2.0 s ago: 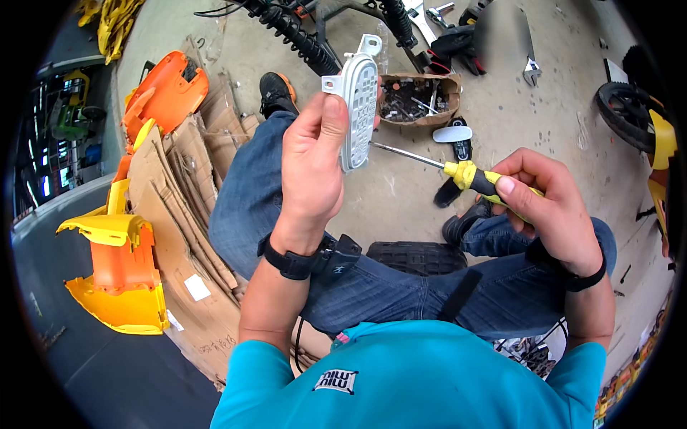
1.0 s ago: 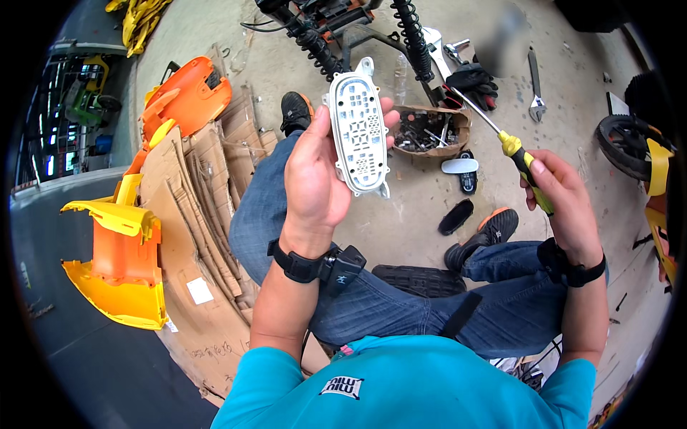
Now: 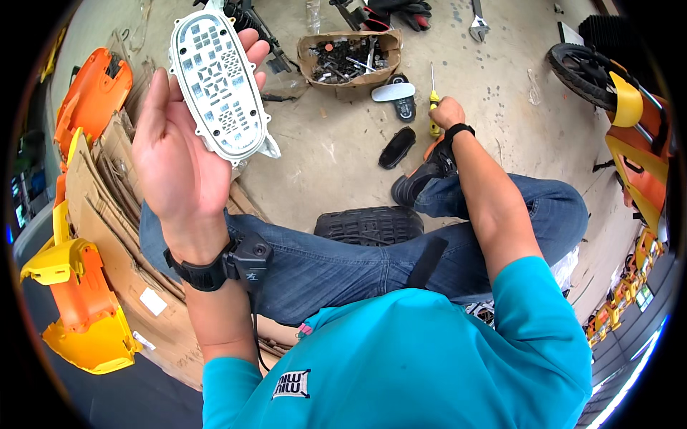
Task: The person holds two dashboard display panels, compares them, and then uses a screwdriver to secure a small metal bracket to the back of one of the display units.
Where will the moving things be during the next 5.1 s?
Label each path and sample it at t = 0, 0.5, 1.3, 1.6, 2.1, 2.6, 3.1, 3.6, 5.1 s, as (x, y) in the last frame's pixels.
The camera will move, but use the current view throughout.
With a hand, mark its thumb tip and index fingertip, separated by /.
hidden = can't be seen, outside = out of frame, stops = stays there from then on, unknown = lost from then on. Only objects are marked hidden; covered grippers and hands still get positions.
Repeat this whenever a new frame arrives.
white dashboard display housing: (219, 86) (239, 78) (239, 88) (238, 84) (248, 83) (246, 84) (279, 79) (335, 84) (371, 112)
yellow and black screwdriver: (434, 102) (428, 104) hidden hidden hidden hidden hidden (444, 112) (444, 112)
left hand: (160, 76)/(217, 28) (176, 66)/(238, 26) (183, 73)/(234, 33) (185, 72)/(235, 33) (195, 70)/(247, 37) (195, 70)/(247, 36) (188, 56)/(288, 12) (267, 56)/(346, 25) (335, 86)/(366, 55)
right hand: (436, 112)/(439, 109) (433, 97)/(437, 98) (414, 95)/(414, 88) (411, 99)/(407, 85) (408, 96)/(400, 85) (413, 104)/(408, 91) (540, 203)/(447, 151) (525, 200)/(437, 144) (532, 176)/(479, 88)

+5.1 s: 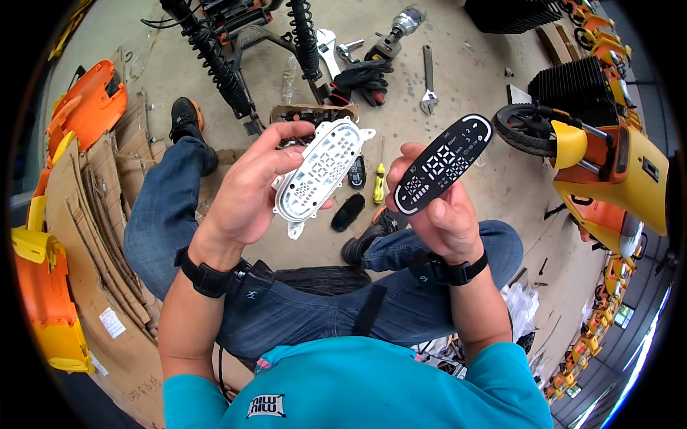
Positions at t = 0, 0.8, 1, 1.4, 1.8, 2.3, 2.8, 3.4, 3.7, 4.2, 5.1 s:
white dashboard display housing: (320, 172) (339, 199) (341, 198) (345, 196) (355, 192) (350, 183) (352, 189) (365, 191) (357, 190) (349, 190) (341, 198)
black oval display faceplate with white back: (443, 164) (424, 189) (425, 188) (462, 172) (477, 143) (482, 159) (474, 165) (442, 191) (431, 196) (420, 207) (407, 214)
left hand: (296, 150)/(321, 129) (355, 204)/(364, 195) (351, 198)/(363, 189) (325, 180)/(345, 161) (311, 149)/(364, 157) (283, 134)/(344, 140) (289, 132)/(353, 149) (312, 143)/(367, 161) (318, 150)/(367, 159) (324, 179)/(365, 157) (330, 192)/(371, 158)
right hand: (437, 209)/(401, 152) (390, 233)/(380, 164) (389, 231)/(383, 164) (421, 209)/(429, 142) (468, 186)/(432, 119) (461, 201)/(439, 132) (445, 209)/(433, 139) (385, 224)/(402, 153) (374, 230)/(395, 152) (367, 232)/(389, 171) (360, 235)/(364, 181)

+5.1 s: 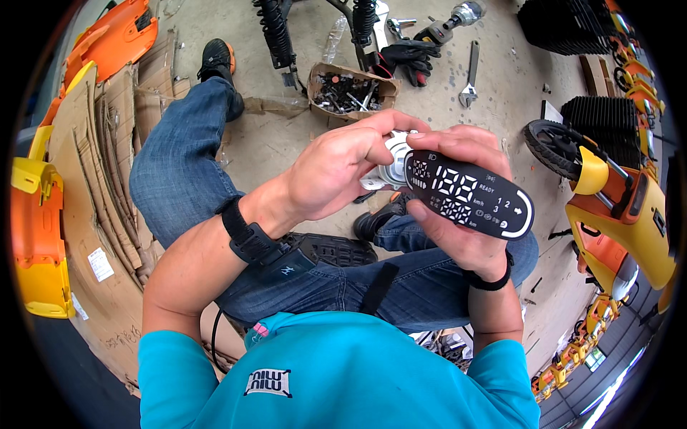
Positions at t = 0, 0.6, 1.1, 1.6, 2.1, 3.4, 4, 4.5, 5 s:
white dashboard display housing: (395, 163) (393, 151) (393, 150) (394, 147) (397, 146) (399, 146) (398, 145) (398, 145) (412, 146)
black oval display faceplate with white back: (468, 193) (458, 193) (458, 194) (456, 191) (460, 192) (460, 192) (457, 192) (456, 192) (451, 180)
left hand: (389, 153)/(430, 130) (383, 164)/(432, 131) (381, 178)/(431, 133) (387, 179)/(431, 130) (388, 178)/(430, 129) (387, 178)/(427, 131) (384, 180)/(427, 132) (387, 180)/(426, 132) (389, 174)/(428, 128)
right hand: (410, 206)/(437, 148) (399, 205)/(433, 153) (398, 205)/(430, 152) (400, 202)/(433, 151) (407, 201)/(436, 150) (409, 201)/(438, 150) (409, 201)/(436, 149) (409, 199)/(437, 151) (412, 203)/(444, 133)

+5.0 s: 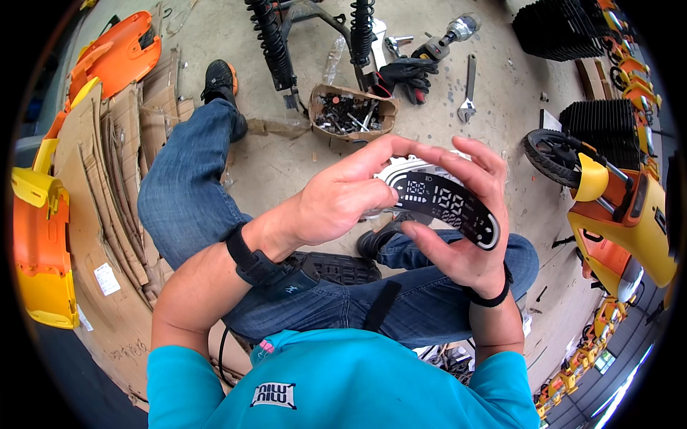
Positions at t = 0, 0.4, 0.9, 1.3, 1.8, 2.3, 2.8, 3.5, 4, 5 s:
white dashboard display housing: (410, 169) (419, 165) (414, 157) (415, 160) (417, 159) (425, 161) (414, 134) (423, 141) (427, 153) hidden
black oval display faceplate with white back: (448, 202) (424, 171) (416, 165) (417, 168) (418, 168) (420, 169) (425, 164) (434, 170) (428, 170) (421, 171)
left hand: (388, 198)/(425, 151) (381, 185)/(411, 136) (375, 179)/(394, 125) (377, 191)/(398, 130) (387, 198)/(398, 127) (387, 201)/(404, 130) (377, 175)/(391, 121) (388, 187)/(407, 128) (393, 192)/(408, 130) unknown
right hand: (411, 224)/(439, 157) (445, 220)/(497, 138) (461, 186)/(472, 177) (455, 174)/(448, 176) (459, 170)/(456, 171) (462, 168)/(461, 169) (472, 175)/(477, 179) (481, 176)/(487, 179) (472, 172)/(476, 174) (472, 170)/(477, 173)

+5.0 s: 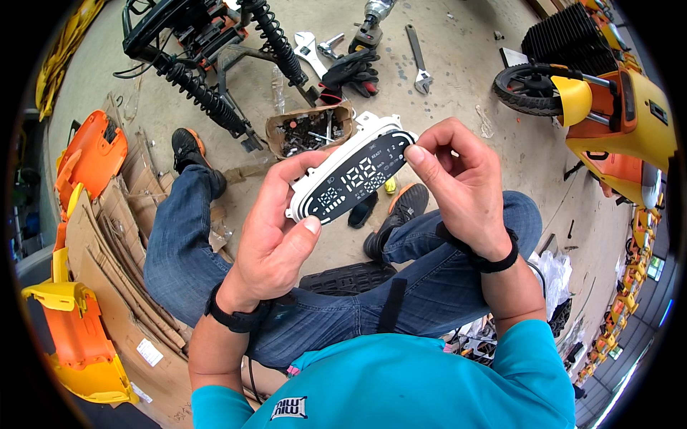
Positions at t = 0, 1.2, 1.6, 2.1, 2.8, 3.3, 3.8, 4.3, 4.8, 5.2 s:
white dashboard display housing: hidden (349, 174) (354, 185) (348, 185) (353, 195) (347, 209) (344, 178) (351, 218) (349, 192) (337, 191)
black oval display faceplate with white back: (357, 176) (354, 181) (358, 189) (345, 190) (350, 212) (348, 223) (350, 182) (359, 222) (353, 197) (343, 197)
right hand: (409, 153)/(419, 153) (407, 156)/(415, 155) (399, 164)/(416, 151) (397, 199)/(398, 124) (396, 213)/(390, 153) (390, 216)/(393, 176) (400, 184)/(393, 135) (374, 205)/(362, 166) (368, 193)/(366, 152) (368, 183)/(370, 147)

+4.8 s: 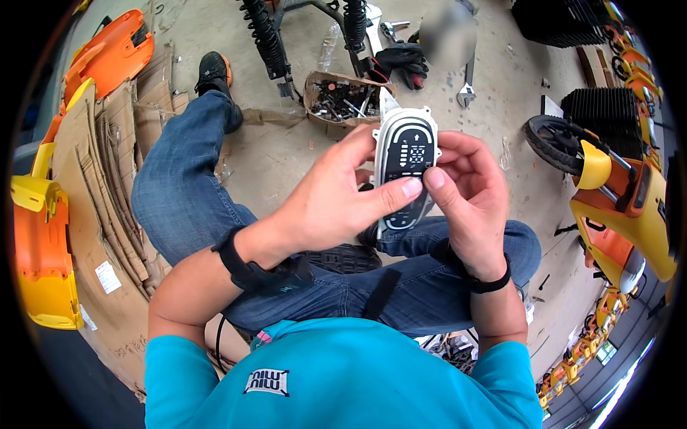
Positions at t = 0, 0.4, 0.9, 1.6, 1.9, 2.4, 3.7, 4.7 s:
white dashboard display housing: (406, 167) (396, 162) (398, 162) (399, 164) (399, 161) (391, 158) (388, 161) (405, 170)
black oval display faceplate with white back: (408, 174) (400, 170) (406, 169) (405, 173) (405, 170) (393, 170) (397, 180) (410, 185)
left hand: (414, 185)/(409, 140) (412, 177)/(415, 136) (412, 184)/(414, 148) (406, 187)/(408, 154) (413, 185)/(407, 155) (404, 176)/(406, 152) (413, 194)/(403, 157) (423, 204)/(409, 178)
right hand: (426, 175)/(433, 136) (429, 166)/(445, 133) (431, 166)/(444, 147) (435, 166)/(447, 163) (436, 162)/(449, 161) (425, 168)/(437, 159) (434, 177)/(443, 167) (442, 164)/(453, 155)

